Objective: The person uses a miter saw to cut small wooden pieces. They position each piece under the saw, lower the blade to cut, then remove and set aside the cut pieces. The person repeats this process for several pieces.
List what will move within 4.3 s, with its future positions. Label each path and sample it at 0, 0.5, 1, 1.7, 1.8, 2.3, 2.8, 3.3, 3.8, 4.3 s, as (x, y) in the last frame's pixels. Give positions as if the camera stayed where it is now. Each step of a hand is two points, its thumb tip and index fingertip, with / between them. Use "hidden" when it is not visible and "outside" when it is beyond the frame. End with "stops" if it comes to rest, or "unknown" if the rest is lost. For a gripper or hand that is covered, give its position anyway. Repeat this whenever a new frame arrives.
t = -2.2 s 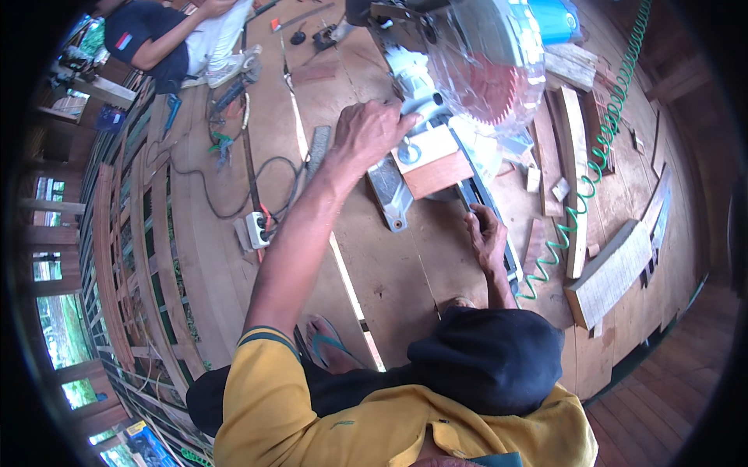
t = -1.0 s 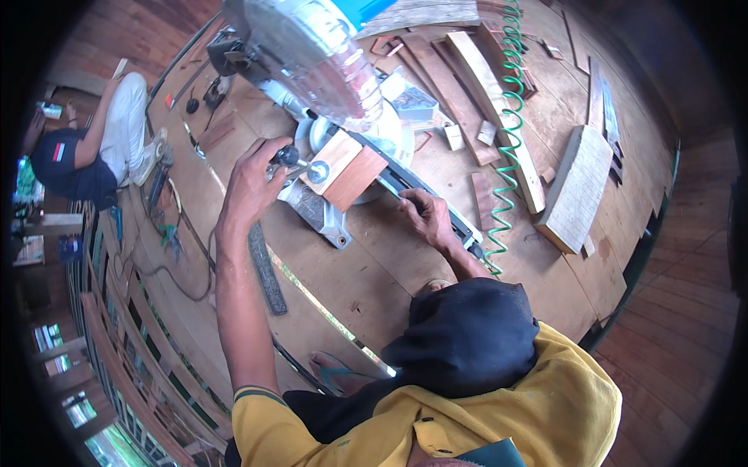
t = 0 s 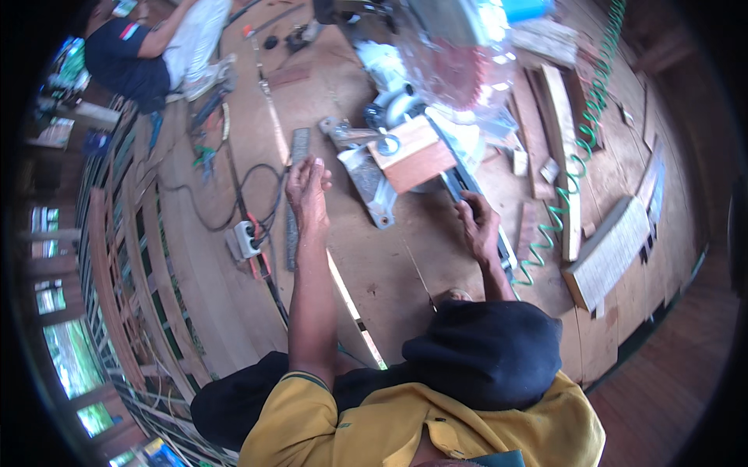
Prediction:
pale wooden block: (404, 140) (404, 140) (404, 140) (404, 140) (404, 140) (420, 156) (422, 168) (390, 254) stops
short reddish wood piece: (420, 167) (420, 167) (420, 167) (420, 167) (420, 167) (420, 188) (438, 219) (366, 257) hidden hidden
left hand: (314, 156)/(310, 155) (216, 160)/(222, 157) (340, 188)/(343, 185) (385, 109)/(347, 117) (375, 105)/(342, 123) (417, 188)/(385, 173) (411, 222)/(407, 210) (345, 257)/(341, 249) (382, 268)/(354, 262) (380, 266)/(358, 258)
right hand: (461, 202)/(462, 196) (478, 195)/(473, 190) (461, 183)/(462, 173) (430, 184)/(438, 159) (431, 176)/(441, 150) (425, 169)/(452, 138) (445, 183)/(437, 143) (417, 266)/(406, 236) (421, 259)/(405, 227) (420, 259)/(406, 229)

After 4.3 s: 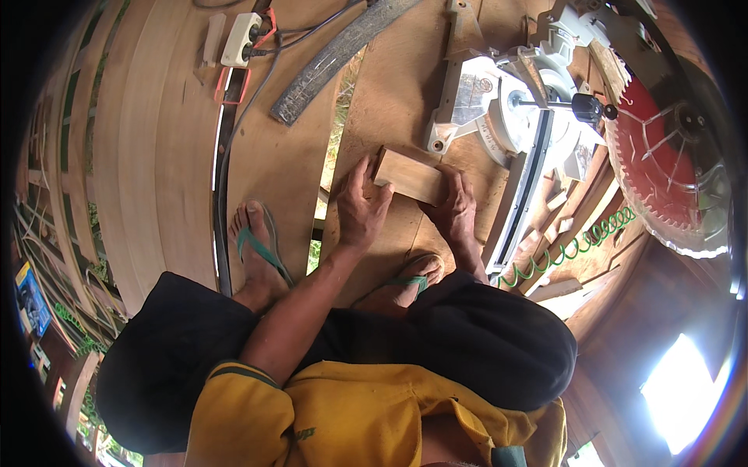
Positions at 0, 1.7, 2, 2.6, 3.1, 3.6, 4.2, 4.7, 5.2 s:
pale wooden block: (410, 176) (422, 184) (422, 184) (422, 184) (427, 181) (407, 174) (409, 175) (410, 175) (409, 169)
green marker: hidden hidden hidden (436, 230) hidden hidden (469, 224) (450, 218) (452, 228)
left hand: (390, 185)/(366, 156) (349, 128)/(340, 119) unknown
right hand: (423, 202)/(439, 167) (413, 214)/(453, 174) (432, 215)/(477, 186) (452, 237)/(447, 217) (426, 203)/(444, 183) (422, 182)/(431, 162) (470, 218)/(468, 213) (449, 212)/(447, 206) (460, 223)/(456, 213)

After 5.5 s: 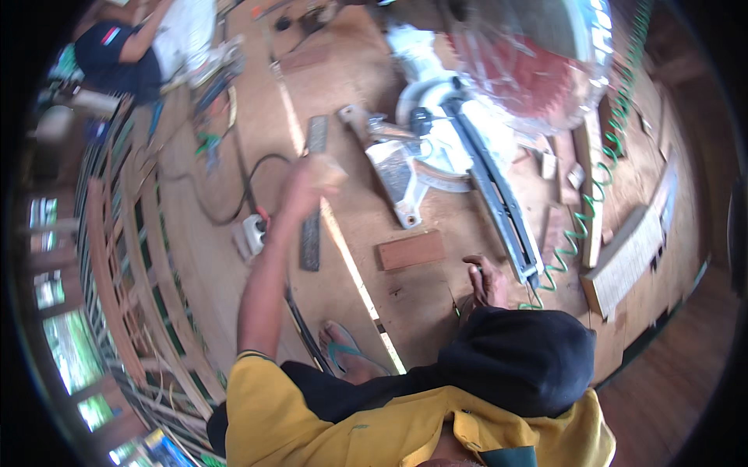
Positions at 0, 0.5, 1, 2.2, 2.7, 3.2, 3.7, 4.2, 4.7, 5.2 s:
pale wooden block: (325, 175) (253, 137) (247, 143) stops
green marker: (477, 267) (469, 284) (561, 246) (550, 246) (577, 207) (598, 172) (613, 141) (616, 316) (568, 275) (578, 262)
bundle of reddish wooden slats: hidden (618, 120) (618, 120) (618, 120) (618, 120) (618, 120) (618, 115) (644, 253) (551, 195) (543, 268)
pink tie band: hidden hidden hidden hidden hidden (630, 110) (621, 95) (652, 211) (552, 129) (541, 228)
left hand: (337, 191)/(326, 161) (259, 145)/(240, 133) outside (324, 79)/(314, 58) (296, 102)/(303, 97) (273, 213)/(286, 178) (551, 314)/(525, 294) (554, 267)/(549, 259) (556, 178)/(554, 194) (539, 281)/(525, 250)
right hand: (473, 266)/(469, 259) (460, 285)/(461, 277) (547, 243)/(546, 235) (543, 253)/(553, 234) (544, 244)/(545, 233) (589, 190)/(591, 183) (604, 143)/(611, 146) (615, 307)/(603, 294) (554, 264)/(558, 246) (559, 245)/(544, 229)

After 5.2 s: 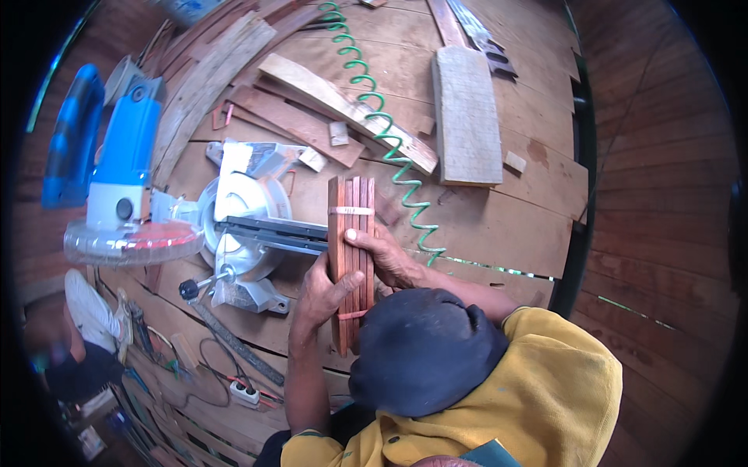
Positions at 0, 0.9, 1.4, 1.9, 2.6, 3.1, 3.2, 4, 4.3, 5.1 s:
short reddish wood piece: (304, 318) (304, 318) (304, 318) (304, 318) (304, 318) (304, 318) (304, 318) (305, 317) (312, 310) (269, 363)
green marker: (388, 211) (380, 176) hidden hidden hidden hidden hidden hidden hidden (307, 324)
bundle of reddish wooden slats: (352, 263) (348, 214) (363, 208) (404, 184) (417, 188) (513, 157) (508, 151) (374, 140) (350, 192) (307, 330)
pink tie band: (352, 211) (406, 66) stops
left hand: (359, 275)/(347, 250) (357, 228)/(356, 207) (378, 232)/(349, 204) (394, 270)/(352, 214) (396, 198)/(380, 180) (316, 212)/(289, 217) (340, 190)/(302, 185) (322, 322)/(297, 314) (329, 322)/(301, 311) (284, 375)/(271, 364)
right hand: (346, 231)/(337, 224) (361, 174)/(353, 165) (353, 194)/(345, 173) (399, 200)/(389, 146) (502, 131)/(474, 104) (584, 142)/(583, 87) (549, 128)/(554, 79) (346, 128)/(370, 100) (341, 171)/(337, 114) (323, 347)/(296, 322)

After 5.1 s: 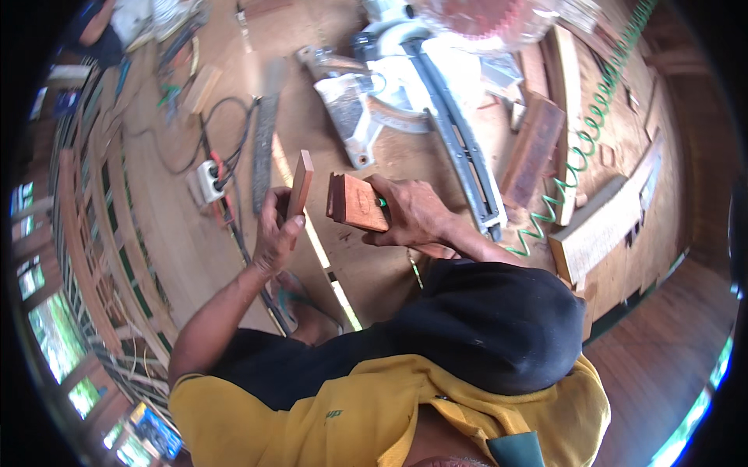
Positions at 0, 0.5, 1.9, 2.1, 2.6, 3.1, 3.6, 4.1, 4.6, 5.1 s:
short reddish wood piece: (300, 193) (302, 203) (348, 184) (348, 184) (353, 187) (338, 178) (325, 180) (325, 182) (328, 185) (368, 186)
green marker: (381, 203) hidden hidden hidden hidden hidden hidden hidden (419, 202) (406, 191)
bundle of reddish wooden slats: (374, 208) (397, 217) (399, 222) (401, 223) (406, 225) (403, 220) (377, 231) stops
long reddish wooden slat: hidden hidden hidden hidden hidden hidden (410, 177) (410, 179) (391, 186) (398, 186)
left hand: (300, 219)/(291, 193) (314, 221)/(298, 201) (352, 205)/(337, 178) (351, 205)/(336, 179) (353, 208)/(339, 181) (342, 201)/(327, 175) (329, 197)/(313, 162) (329, 199)/(314, 164) (323, 204)/(315, 168) (332, 194)/(325, 169)
right hand: (371, 237)/(372, 190) (375, 221)/(372, 206) (373, 229)/(370, 211) (374, 228)/(369, 209) (372, 227)/(368, 211) (373, 221)/(372, 206) (373, 189)/(368, 167) (378, 184)/(371, 165) (400, 206)/(407, 169) (402, 200)/(390, 165)

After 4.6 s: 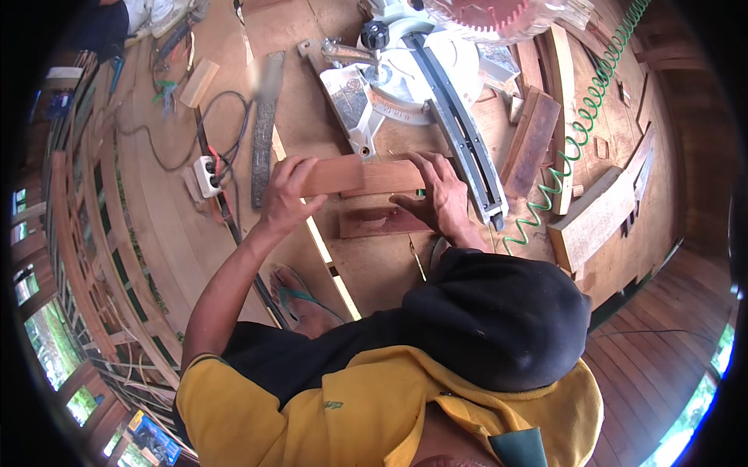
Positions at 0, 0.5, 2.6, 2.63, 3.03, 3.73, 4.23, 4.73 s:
short reddish wood piece: (330, 175) (378, 176) (368, 180) (369, 180) (367, 179) (342, 163) (356, 5) hidden
green marker: (420, 193) (406, 183) (393, 186) (393, 186) (384, 186) (376, 184) (362, 100) (351, 29)
long reddish wooden slat: (392, 177) (397, 177) (399, 186) (400, 186) (410, 179) (420, 156) (427, 100) (429, 95)
left hand: (323, 196)/(315, 160) (331, 187)/(324, 162) (353, 219)/(340, 179) (353, 219)/(340, 179) (346, 200)/(333, 176) (332, 176)/(334, 160) (387, 115)/(383, 113) (389, 108)/(379, 111)
right hand: (400, 197)/(407, 160) (401, 192)/(390, 157) (389, 197)/(376, 162) (389, 197)/(376, 163) (389, 190)/(373, 160) (371, 178)/(355, 138) (360, 24)/(367, 12) (373, 33)/(353, 22)

